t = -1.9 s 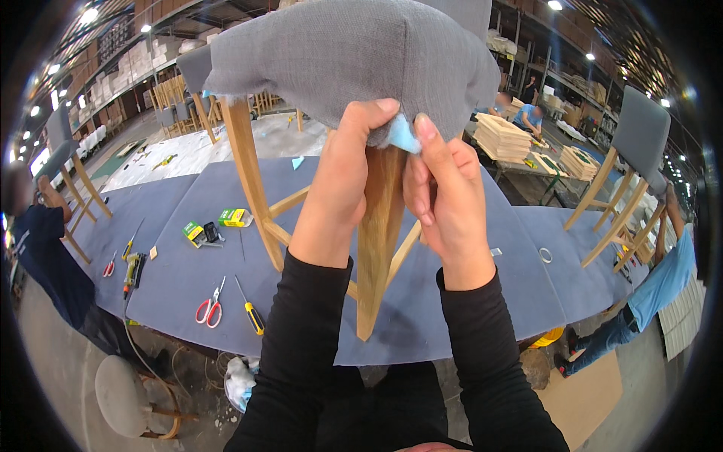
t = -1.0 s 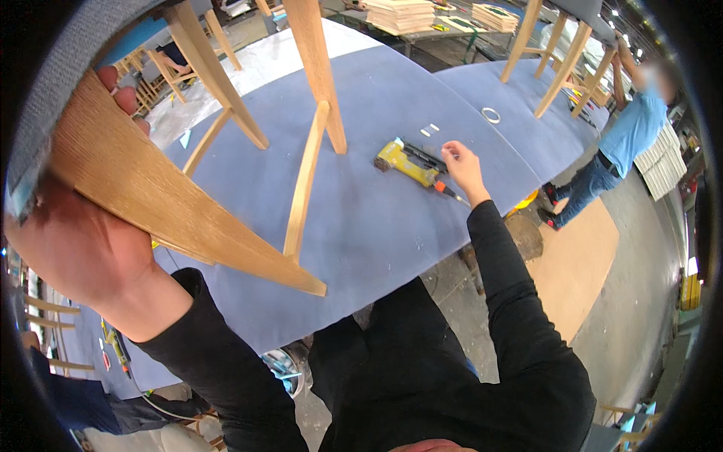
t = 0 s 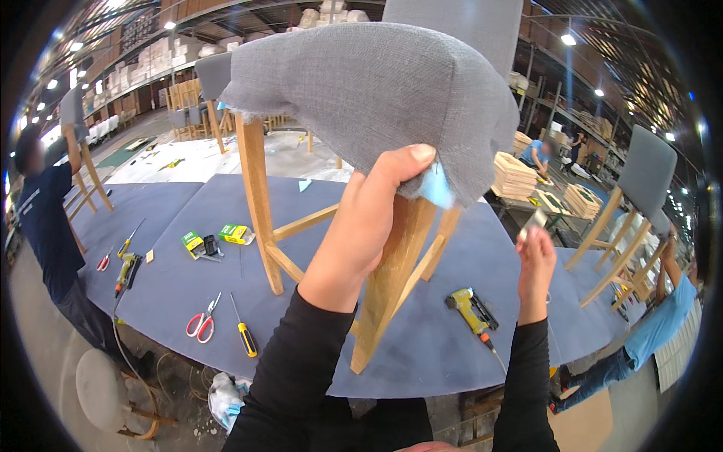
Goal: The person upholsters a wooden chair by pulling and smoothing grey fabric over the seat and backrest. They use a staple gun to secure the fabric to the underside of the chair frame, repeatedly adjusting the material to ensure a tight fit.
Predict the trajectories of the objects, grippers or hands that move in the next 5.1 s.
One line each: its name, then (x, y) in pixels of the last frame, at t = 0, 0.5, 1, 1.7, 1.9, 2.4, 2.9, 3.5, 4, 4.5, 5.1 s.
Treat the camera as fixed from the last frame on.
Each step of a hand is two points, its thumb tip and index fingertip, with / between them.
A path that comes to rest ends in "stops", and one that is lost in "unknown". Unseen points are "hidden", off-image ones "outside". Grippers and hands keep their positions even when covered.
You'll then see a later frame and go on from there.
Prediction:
yellow pneumatic staple gun: (471, 312) (471, 312) (471, 312) (471, 312) (471, 312) (471, 312) (471, 312) (471, 312) (463, 305) (497, 260) (562, 208)
small grey template with two cream strips: (534, 223) (477, 111) (470, 106) (437, 312) (439, 333) stops
left hand: (415, 149)/(428, 151) (419, 142)/(446, 160) (417, 145)/(441, 154) (414, 142)/(432, 151) (406, 138)/(430, 147) (397, 140)/(413, 157) (379, 101)/(419, 130) (364, 102)/(386, 116) (356, 118)/(380, 130) (428, 136)/(433, 144) (435, 138)/(446, 145)
right hand: (534, 230)/(527, 229) (477, 127)/(474, 143) (467, 127)/(473, 146) (434, 312)/(439, 323) (435, 305)/(441, 307) (475, 156)/(430, 238) (433, 171)/(430, 242) (432, 213)/(402, 244) (458, 326)/(466, 306) (497, 257)/(489, 263) (593, 184)/(511, 180)

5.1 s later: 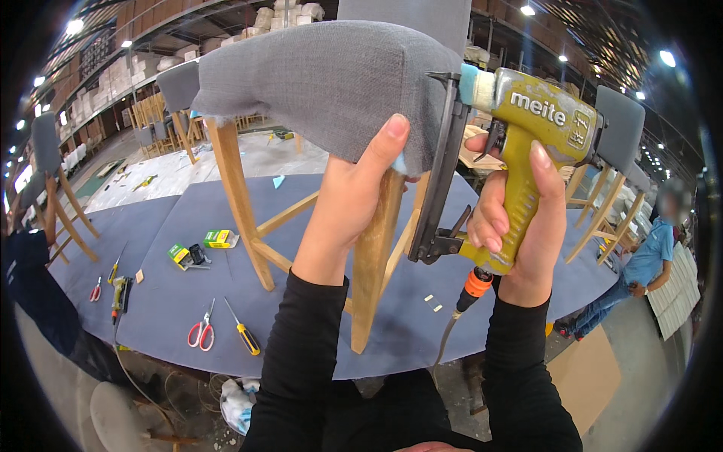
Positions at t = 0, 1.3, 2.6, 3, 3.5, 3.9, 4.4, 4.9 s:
yellow pneumatic staple gun: (514, 158) (504, 165) (463, 332) (420, 343) (260, 373) (253, 369) (287, 333) (287, 330)
strip of metal staples: (201, 268) (201, 268) (201, 268) (201, 268) (201, 268) (201, 268) (203, 277) (206, 289)
left hand: (399, 117)/(410, 123) (390, 116)/(395, 115) (414, 281)/(364, 239) (385, 359)/(369, 341) (314, 440)/(312, 444) (289, 429)/(289, 432) (206, 283)/(204, 273) (195, 278)/(192, 274)
right hand: (543, 137)/(471, 144) (538, 146)/(462, 149) (460, 335)/(457, 323) (429, 362)/(408, 336) (261, 376)/(269, 384) (249, 372)/(254, 378) (292, 320)/(281, 330) (288, 318)/(277, 327)

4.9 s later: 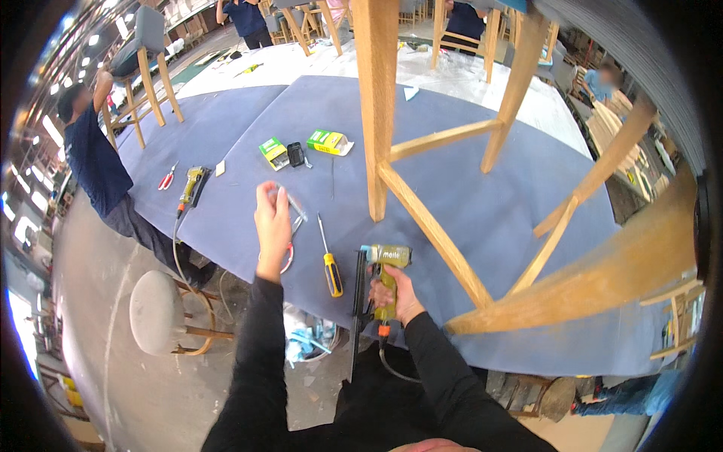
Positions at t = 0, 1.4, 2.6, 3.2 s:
yellow pneumatic staple gun: (382, 280) (380, 333) (539, 382) (563, 308)
left hand: (285, 192)/(281, 185) (374, 338)/(362, 327) (395, 327)/(395, 323) (401, 414)/(402, 388)
right hand: (387, 264)/(370, 271) (396, 314)/(377, 330) (526, 407)/(532, 370) (548, 321)/(556, 306)

